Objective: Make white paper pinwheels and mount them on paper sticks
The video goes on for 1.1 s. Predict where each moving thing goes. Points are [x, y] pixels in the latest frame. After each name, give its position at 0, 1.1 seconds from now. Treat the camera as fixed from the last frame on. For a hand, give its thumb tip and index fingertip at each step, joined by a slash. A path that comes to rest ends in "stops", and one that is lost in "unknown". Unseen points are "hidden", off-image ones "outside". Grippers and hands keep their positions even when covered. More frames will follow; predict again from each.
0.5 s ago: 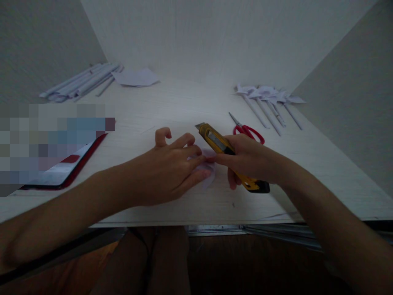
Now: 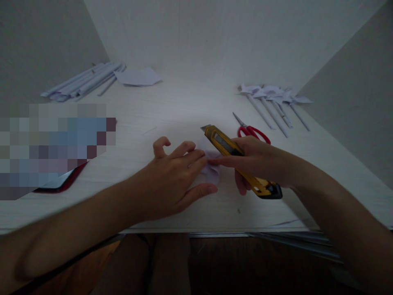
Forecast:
yellow utility knife: [241, 162] [248, 154]
left hand: [211, 184]/[210, 165] [211, 195]/[211, 169]
right hand: [214, 161]/[220, 170] [233, 161]/[236, 168]

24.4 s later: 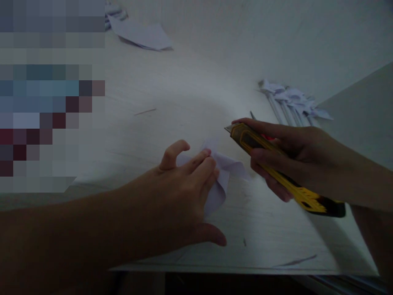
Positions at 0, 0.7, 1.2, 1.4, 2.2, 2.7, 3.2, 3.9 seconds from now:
yellow utility knife: [284, 171] [245, 148] [244, 142] [243, 146] [243, 146] [243, 146] [241, 142] [275, 156]
right hand: [251, 152]/[228, 128] [229, 133]/[226, 126] [234, 133]/[228, 128] [225, 162]/[213, 165] [224, 164]/[211, 167] [222, 163]/[212, 167] [235, 139]/[237, 136] [256, 145]/[251, 153]

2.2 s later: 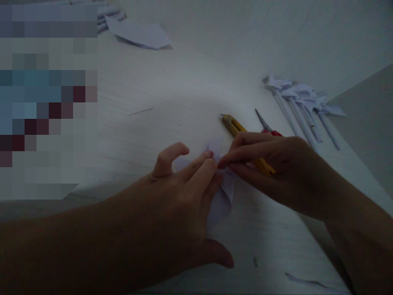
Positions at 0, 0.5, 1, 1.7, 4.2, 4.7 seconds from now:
yellow utility knife: [247, 144] [247, 144] [248, 143] [290, 159] hidden hidden
right hand: [229, 168]/[214, 171] [226, 167]/[215, 171] [240, 139]/[243, 136] [267, 146]/[261, 156] unknown

